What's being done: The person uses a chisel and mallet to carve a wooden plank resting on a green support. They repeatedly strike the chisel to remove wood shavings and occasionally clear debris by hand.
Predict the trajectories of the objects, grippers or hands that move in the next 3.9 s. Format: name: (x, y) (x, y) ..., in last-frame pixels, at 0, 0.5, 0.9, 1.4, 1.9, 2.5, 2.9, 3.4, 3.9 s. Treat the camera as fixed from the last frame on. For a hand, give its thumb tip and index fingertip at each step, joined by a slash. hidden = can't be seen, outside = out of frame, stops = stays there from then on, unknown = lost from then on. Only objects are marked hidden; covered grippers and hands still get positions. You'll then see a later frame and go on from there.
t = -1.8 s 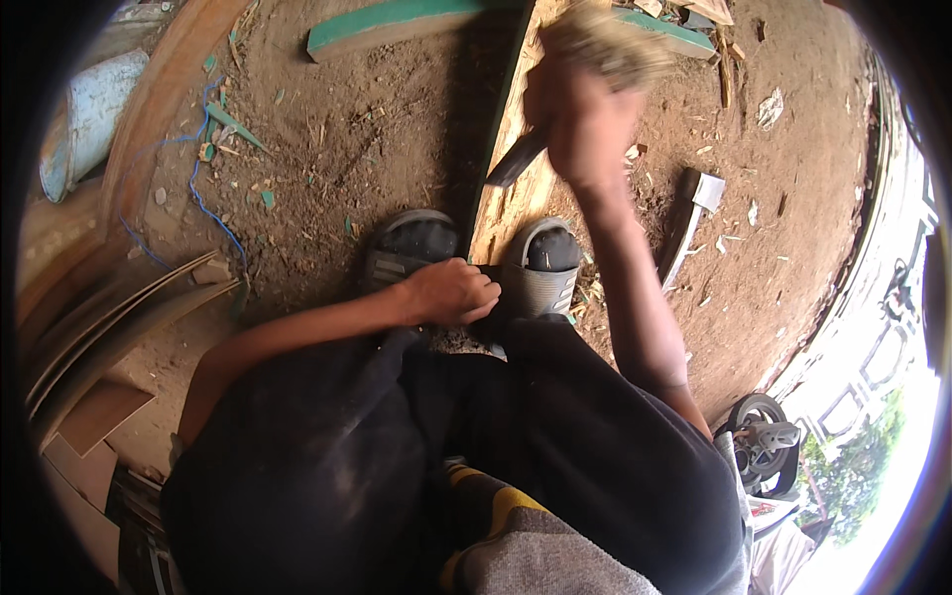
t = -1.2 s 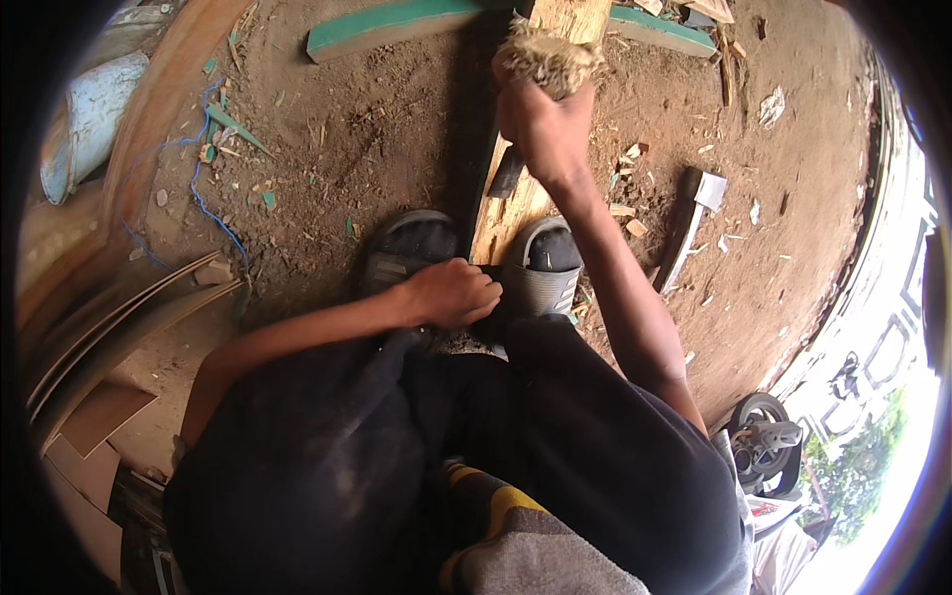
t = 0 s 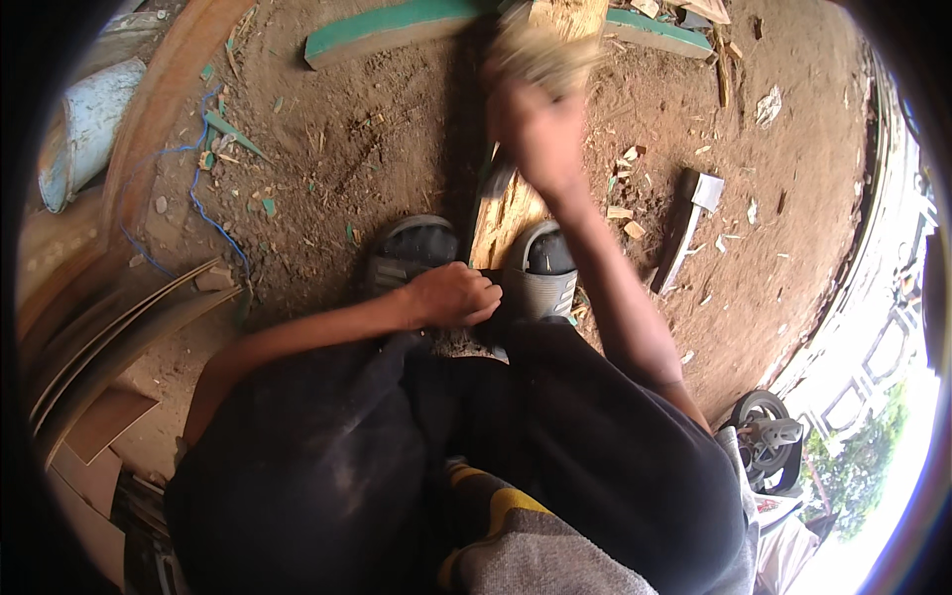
chisel with frayed wooden handle: (525, 119) (511, 129) (558, 108) (504, 132) (508, 131) (581, 99) (521, 106) (518, 104) (533, 103)
right hand: (511, 45)/(503, 47) (513, 52)/(506, 61) (533, 46)/(533, 62) (488, 56)/(483, 76) (476, 86)/(468, 89) (555, 42)/(552, 72) (488, 60)/(487, 79) (488, 57)/(485, 87) (615, 22)/(532, 18)

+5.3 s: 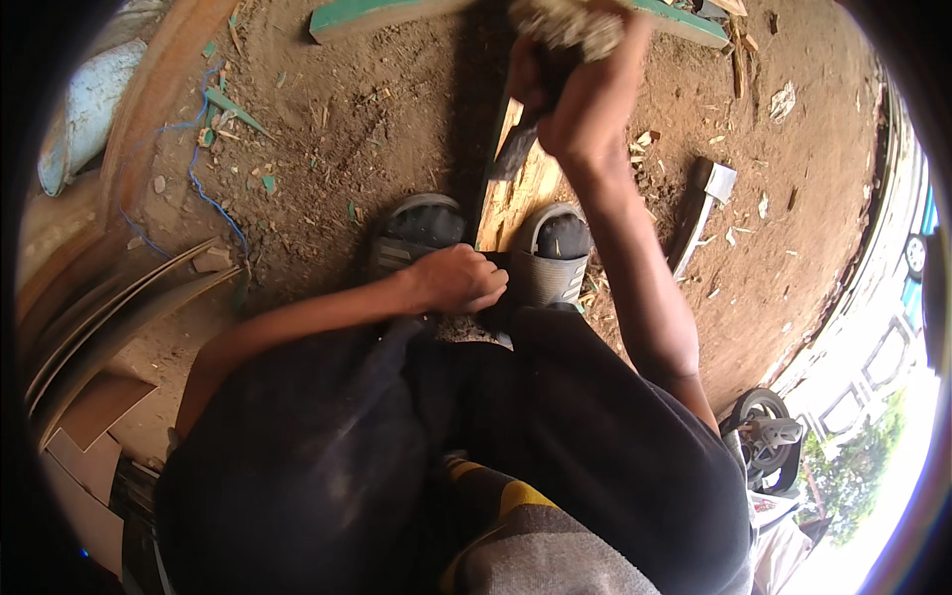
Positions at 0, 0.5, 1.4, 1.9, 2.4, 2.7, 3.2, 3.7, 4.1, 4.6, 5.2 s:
chisel with frayed wooden handle: (538, 92) (559, 82) (614, 83) (663, 79) (682, 92) (547, 127) (510, 165) (474, 260) (474, 259) (476, 254) (474, 293)
left hand: (499, 291)/(481, 286) (499, 292)/(481, 287) (500, 291)/(482, 286) (500, 290)/(482, 286) (499, 289)/(481, 286) (500, 289)/(482, 285) (498, 287)/(484, 283) (489, 290)/(481, 288) (483, 292)/(479, 291) (476, 291)/(475, 291) (478, 269)/(479, 269)
right hand: (591, 6)/(530, 14) outside/(546, 11) (702, 19)/(623, 25) (745, 21)/(688, 29) (746, 45)/(695, 63) (571, 53)/(523, 70) (483, 139)/(452, 151) (415, 334)/(445, 305) (416, 336)/(444, 305) (418, 326)/(449, 298) (432, 342)/(438, 307)

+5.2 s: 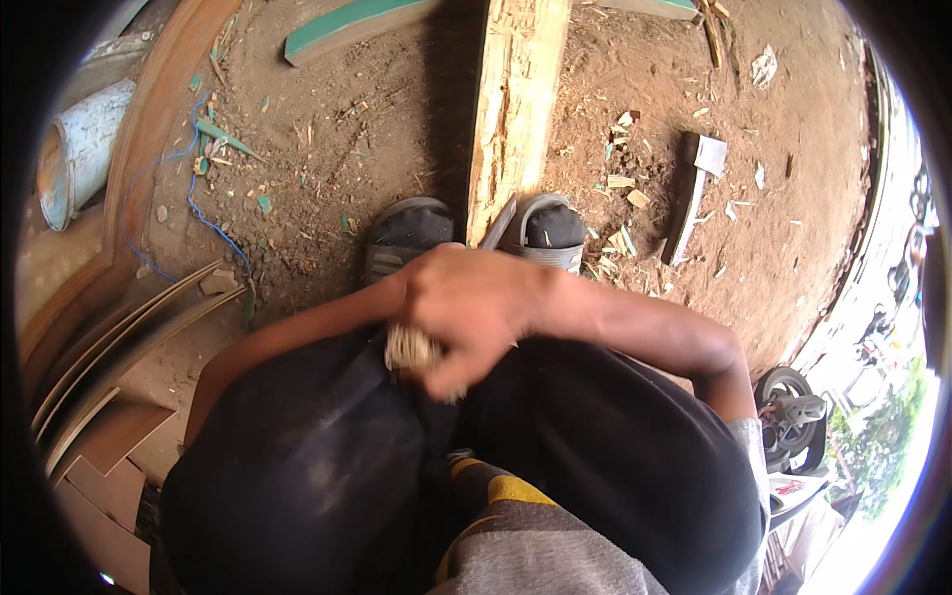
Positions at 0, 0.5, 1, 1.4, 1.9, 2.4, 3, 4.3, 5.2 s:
chisel with frayed wooden handle: (464, 289) (467, 241) (470, 280) (470, 253) (457, 246) (468, 228) (574, 108) (554, 99) (585, 58)
rough pale wooden plank: (522, 54) (522, 54) (521, 64) (522, 64) (522, 64) (522, 60) (518, 67) (506, 68) (536, 8)
left hand: (476, 269)/(477, 269) (476, 44)/(481, 11) outside outside outside outside outside outside outside
right hand: (425, 339)/(431, 306) (421, 320)/(440, 285) (442, 349)/(454, 310) (416, 332)/(439, 300) (394, 332)/(427, 296) (428, 226)/(450, 228) (637, 32)/(578, 55) (611, 18)/(543, 39) outside/(593, 8)

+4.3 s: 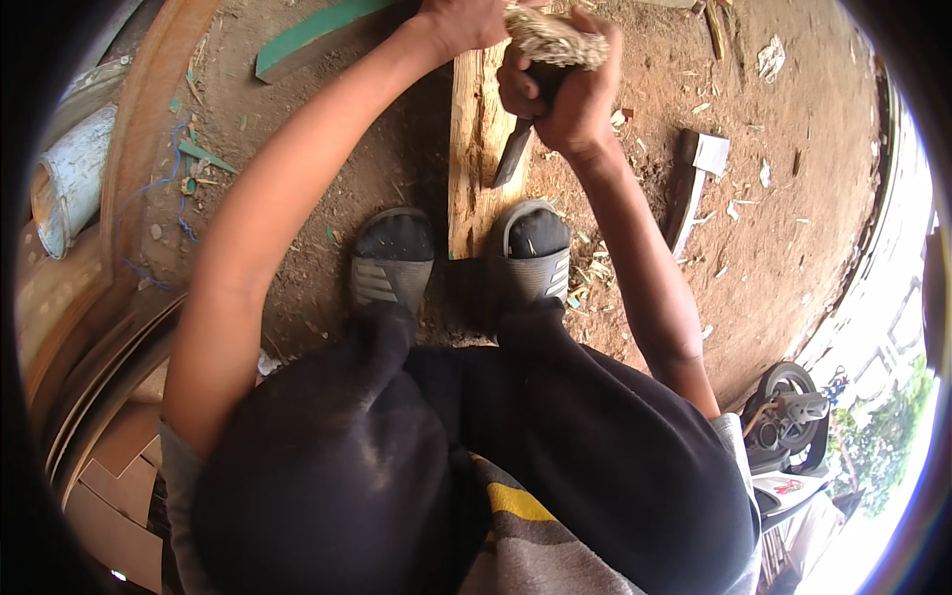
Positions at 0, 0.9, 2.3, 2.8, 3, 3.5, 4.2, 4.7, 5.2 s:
chisel with frayed wooden handle: (535, 101) (577, 43) outside (595, 40) (644, 15) outside (710, 33) (580, 83) (580, 83)
rough pale wooden plank: (482, 71) (507, 17) (505, 22) stops
right hand: (594, 11)/(517, 39) outside/(573, 1) outside (601, 72)/(567, 70) (626, 47)/(603, 49) (642, 27)/(617, 30) (606, 40)/(594, 45) (585, 142)/(602, 150) (670, 212)/(682, 218)

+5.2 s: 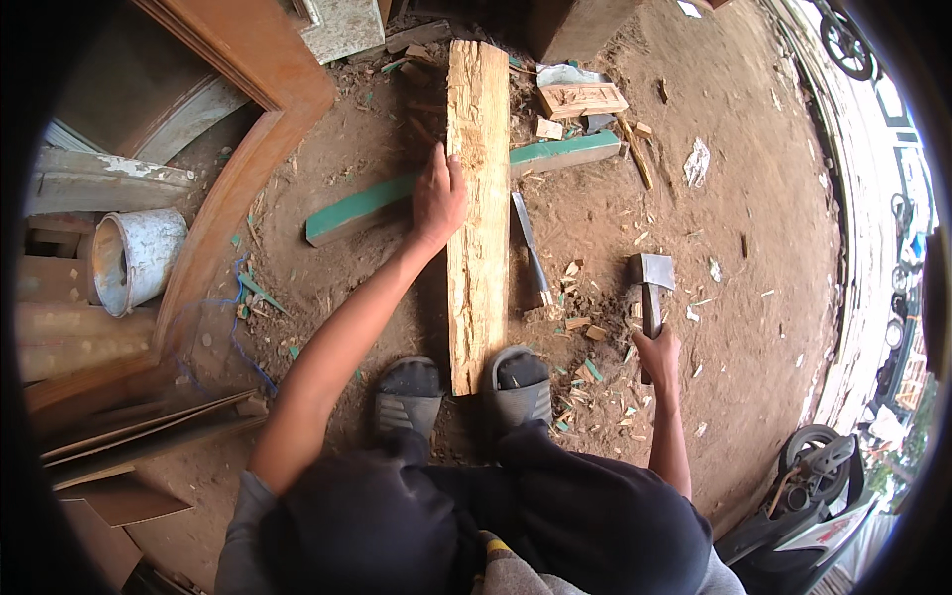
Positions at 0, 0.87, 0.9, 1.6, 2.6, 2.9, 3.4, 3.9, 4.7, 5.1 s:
hatchet with wooden handle: (652, 300) (635, 261) (634, 249) (568, 164) (494, 187) (549, 118) (530, 191) (501, 222) (465, 250) (463, 245)
left hand: (462, 164)/(440, 142) (486, 346)/(466, 299) (485, 345)/(465, 299) (489, 348)/(468, 299) (489, 347)/(472, 301) (488, 348)/(472, 302) (465, 502)/(460, 497) outside (574, 553)/(634, 532) (449, 417)/(460, 408)
right hand: (636, 333)/(649, 335) (639, 237)/(638, 261) (633, 235)/(631, 259) (544, 190)/(547, 213) (495, 227)/(504, 237) (522, 165)/(524, 192) (524, 224)/(529, 243) (505, 242)/(514, 240) (463, 258)/(482, 264) (424, 241)/(429, 251)

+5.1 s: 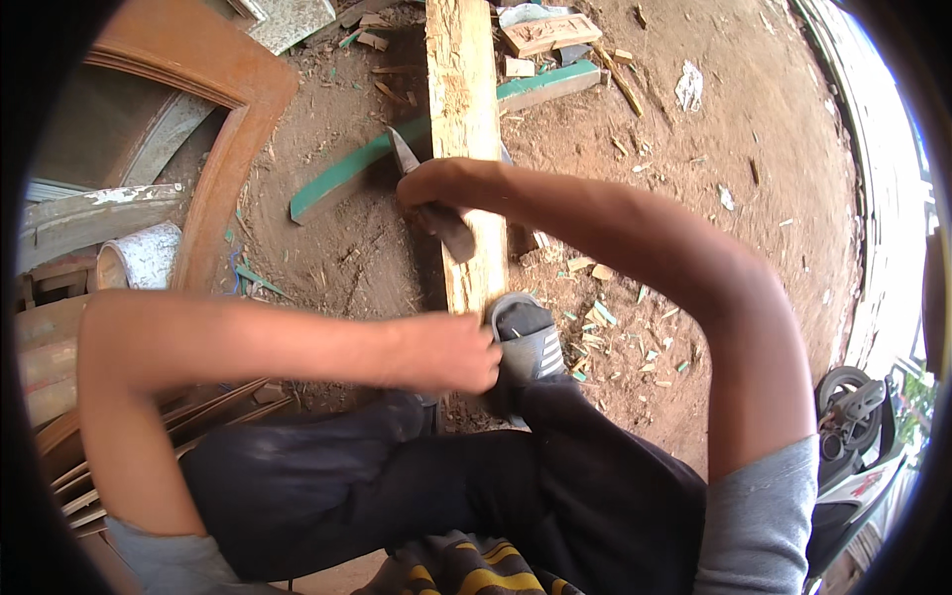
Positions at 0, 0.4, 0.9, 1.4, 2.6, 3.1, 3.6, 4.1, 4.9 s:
chisel with frayed wooden handle: (487, 183) (487, 183) (524, 194) (490, 160) (450, 52) (447, 56) (447, 56) (451, 54) (433, 47)
hatchet with wooden handle: (424, 190) (551, 117) (525, 124) (588, 204) (561, 34) (621, 7) (717, 17) (674, 73) (615, 150)
left hand: (450, 376)/(460, 366) (529, 254)/(565, 237) (528, 246)/(547, 237) (544, 209)/(560, 164) (470, 6)/(458, 13) (482, 13)/(472, 14) (486, 12)/(474, 15) (504, 7)/(506, 14) outside/(443, 18)
right hand: (405, 200)/(412, 208) (529, 128)/(531, 138) (512, 141)/(523, 152) (548, 166)/(549, 171) outside outside outside outside/(612, 7) (585, 144)/(584, 154)

